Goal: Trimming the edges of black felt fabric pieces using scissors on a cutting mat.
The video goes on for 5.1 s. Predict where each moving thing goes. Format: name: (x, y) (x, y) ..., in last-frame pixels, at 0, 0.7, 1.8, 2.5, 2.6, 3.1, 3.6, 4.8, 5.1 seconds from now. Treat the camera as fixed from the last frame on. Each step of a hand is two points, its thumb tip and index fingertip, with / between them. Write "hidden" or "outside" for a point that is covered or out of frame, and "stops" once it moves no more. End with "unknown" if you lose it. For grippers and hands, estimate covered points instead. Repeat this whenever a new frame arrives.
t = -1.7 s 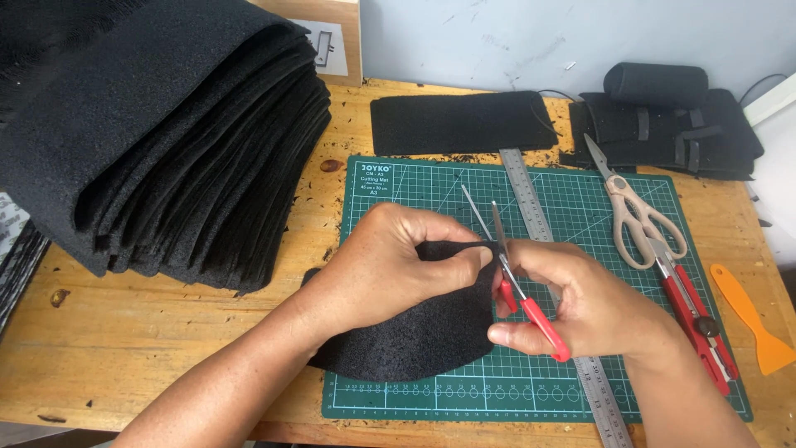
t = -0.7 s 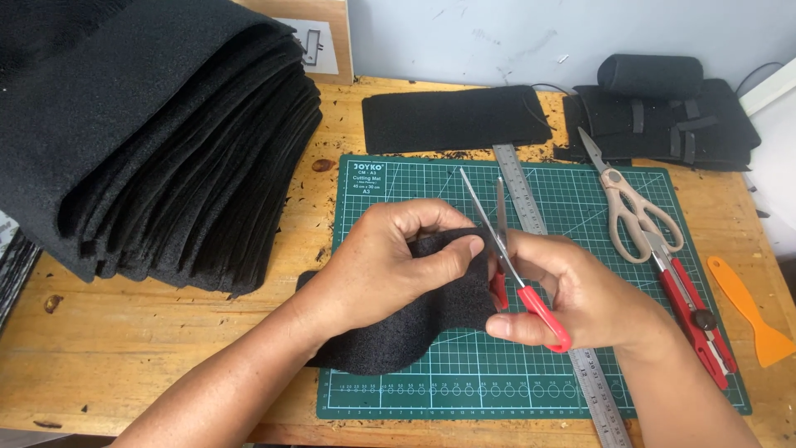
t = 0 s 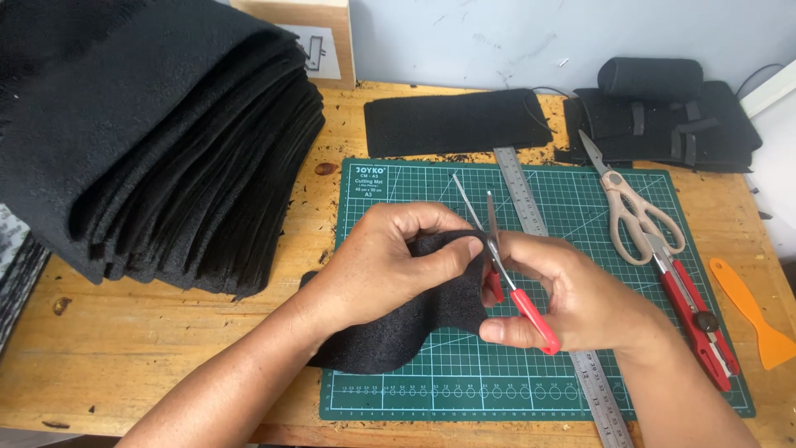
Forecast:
red-handled scissors: (498, 259) (516, 245) (494, 250) (492, 252) (492, 252) (491, 254) (492, 261) (492, 273) (491, 272)
left hand: (475, 246)/(478, 253) (472, 231)/(476, 230) (480, 241)/(484, 255) (476, 244)/(482, 255) (478, 244)/(484, 257) (475, 247)/(481, 257) (473, 257)/(479, 269) (473, 274)/(480, 282) (471, 274)/(481, 285)
right hand: (481, 332)/(479, 285) (498, 320)/(493, 280) (479, 324)/(489, 291) (477, 326)/(486, 291) (477, 326)/(485, 291) (477, 326)/(493, 298) (480, 338)/(494, 304) (493, 349)/(502, 313) (490, 347)/(502, 312)

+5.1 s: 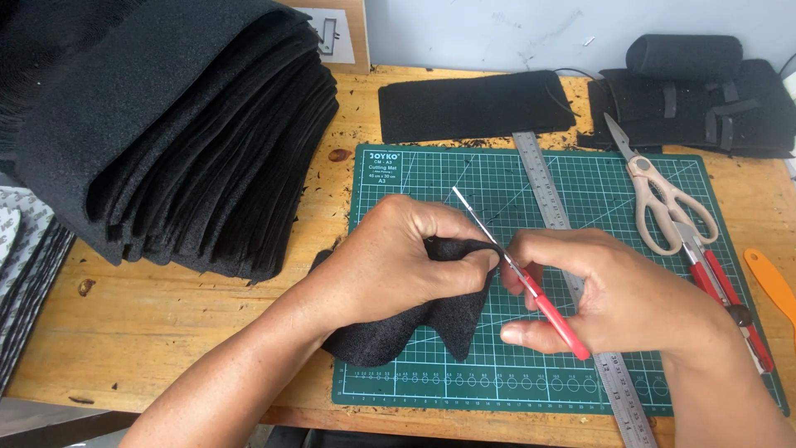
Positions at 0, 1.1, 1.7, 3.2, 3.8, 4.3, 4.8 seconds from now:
black rectangular felt piece: (405, 325) (424, 279) (429, 234) (421, 286) (428, 306) stops
red-handled scissors: (509, 260) (589, 167) (596, 147) (554, 214) (519, 240) stops
left hand: (488, 260)/(499, 272) (476, 198)/(481, 184) (428, 145)/(429, 114) (469, 189)/(478, 189) (491, 227)/(500, 231) (492, 231)/(499, 236) (490, 234)/(498, 240)
right hand: (507, 336)/(520, 301) (543, 224)/(548, 191) (542, 201)/(561, 177) (531, 277)/(518, 233) (528, 305)/(529, 281) (523, 305)/(527, 285) (517, 306)/(520, 285)

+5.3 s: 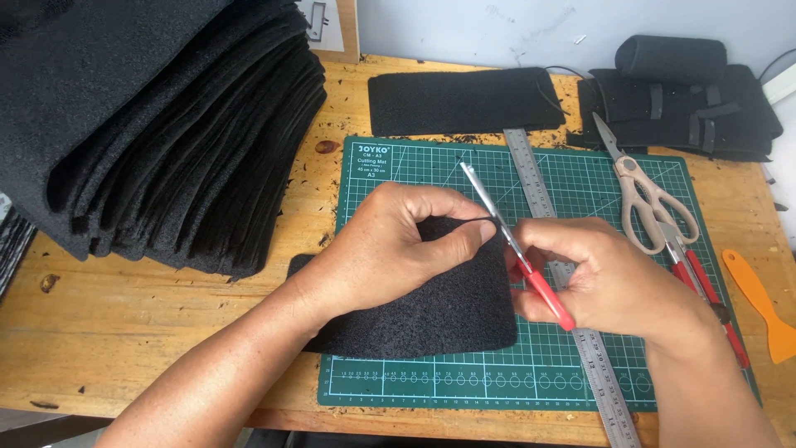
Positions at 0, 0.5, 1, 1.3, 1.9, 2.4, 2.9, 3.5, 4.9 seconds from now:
black rectangular felt piece: (420, 307) (421, 306) (419, 307) (425, 284) (417, 228) (438, 220) (450, 219) (447, 234) (431, 249)
red-handled scissors: (507, 235) (509, 240) (507, 237) (554, 184) (588, 160) (550, 185) (558, 179) (556, 179) (527, 197)
left hand: (487, 232)/(496, 232) (489, 234)/(494, 235) (487, 232)/(494, 235) (476, 196)/(481, 185) (416, 132)/(408, 107) (423, 135)/(415, 88) (436, 154)/(434, 104) (449, 162)/(455, 165) (419, 137)/(436, 115)
right hand: (509, 304)/(528, 284) (515, 308)/(518, 284) (507, 303)/(529, 283) (524, 245)/(519, 222) (538, 208)/(539, 183) (507, 241)/(505, 181) (513, 233)/(515, 159) (511, 237)/(509, 158) (491, 257)/(483, 189)

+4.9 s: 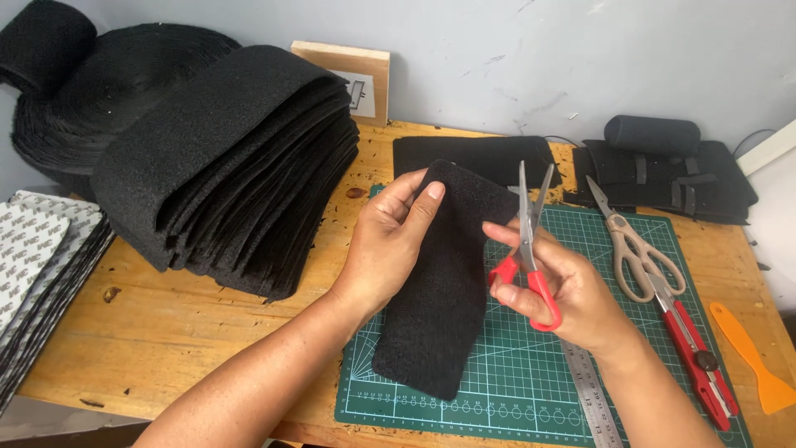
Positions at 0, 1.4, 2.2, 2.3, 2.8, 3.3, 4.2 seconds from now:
black rectangular felt piece: (445, 280) (427, 331) stops
red-handled scissors: (526, 241) (505, 263) stops
left hand: (439, 189)/(452, 173) (490, 248)/(489, 257) (488, 250)/(489, 261) stops
right hand: (496, 291)/(490, 234) (491, 324)/(498, 296) (492, 319)/(508, 300) (493, 320)/(506, 299) (494, 321)/(508, 302) (492, 322)/(501, 299) (491, 322)/(498, 298)

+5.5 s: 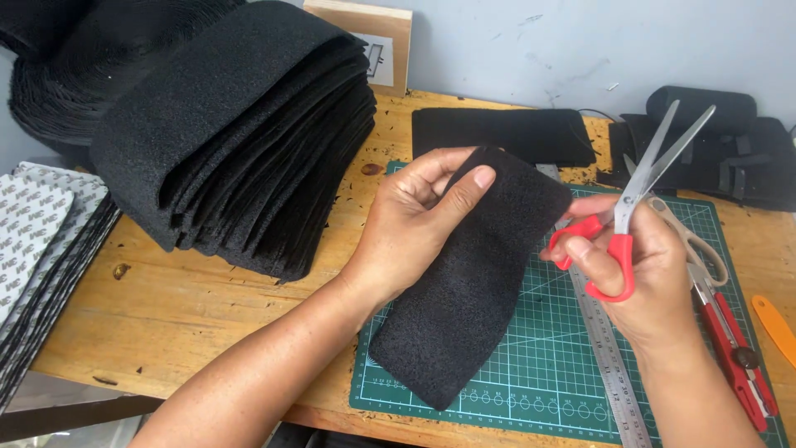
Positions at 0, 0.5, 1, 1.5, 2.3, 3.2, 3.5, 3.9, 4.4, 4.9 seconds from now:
black rectangular felt piece: (473, 276) (484, 283) (479, 279) (466, 282) (465, 283) (449, 301) (448, 302) (441, 302) (440, 309) (443, 315)
red-handled scissors: (627, 202) (634, 204) (635, 203) (610, 207) (603, 208) (564, 229) (560, 230) (574, 238) (572, 232) (555, 247)
left hand: (486, 178)/(496, 160) (482, 174)/(496, 183) (497, 190)/(500, 170) (493, 186)/(499, 145) (496, 192)/(504, 171) (504, 203)/(514, 192) (505, 202)/(515, 192) (507, 206)/(516, 195) (522, 227)/(532, 216) (518, 240)/(535, 228)
right hand: (570, 244)/(573, 210) (567, 237)/(591, 228) (569, 232)/(597, 225) (552, 243)/(574, 223) (547, 242)/(570, 226) (521, 272)/(539, 246) (517, 277)/(532, 257) (530, 286)/(545, 257) (558, 252)/(566, 225) (563, 266)/(562, 237)

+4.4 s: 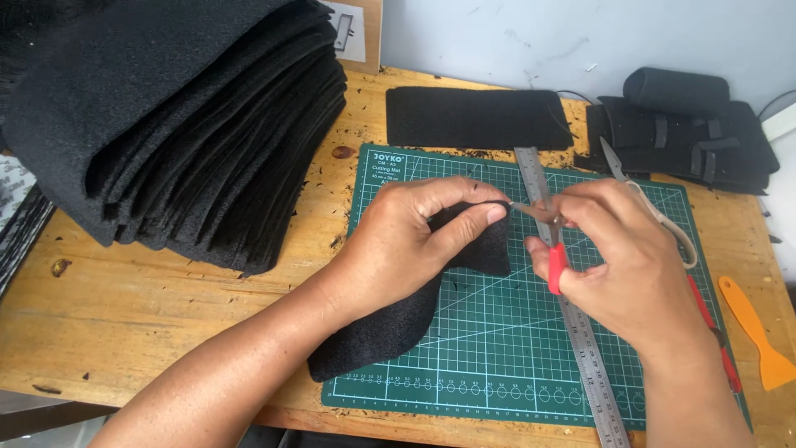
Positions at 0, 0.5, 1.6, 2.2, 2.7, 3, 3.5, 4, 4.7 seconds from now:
black rectangular felt piece: (413, 305) (417, 311) (419, 311) (414, 308) (448, 264) (475, 257) (492, 266) (500, 257) (462, 179)
red-handled scissors: (550, 219) (532, 235) (534, 239) (532, 239) (602, 192) (644, 181) (658, 184) (680, 178) (608, 175)
left hand: (499, 215)/(509, 204) (495, 230)/(512, 216) (508, 233)/(517, 230) (506, 230)/(514, 230) (463, 160)/(481, 134) (480, 191)/(490, 158) (479, 196)/(492, 182) (486, 216)/(492, 215) (437, 146)/(444, 137)
right hand: (536, 240)/(544, 213) (540, 254)/(539, 225) (556, 252)/(547, 235) (512, 292)/(527, 269) (539, 228)/(554, 205) (564, 201)/(596, 193) (572, 198)/(606, 191) (588, 188)/(621, 182) (537, 202)/(553, 184)

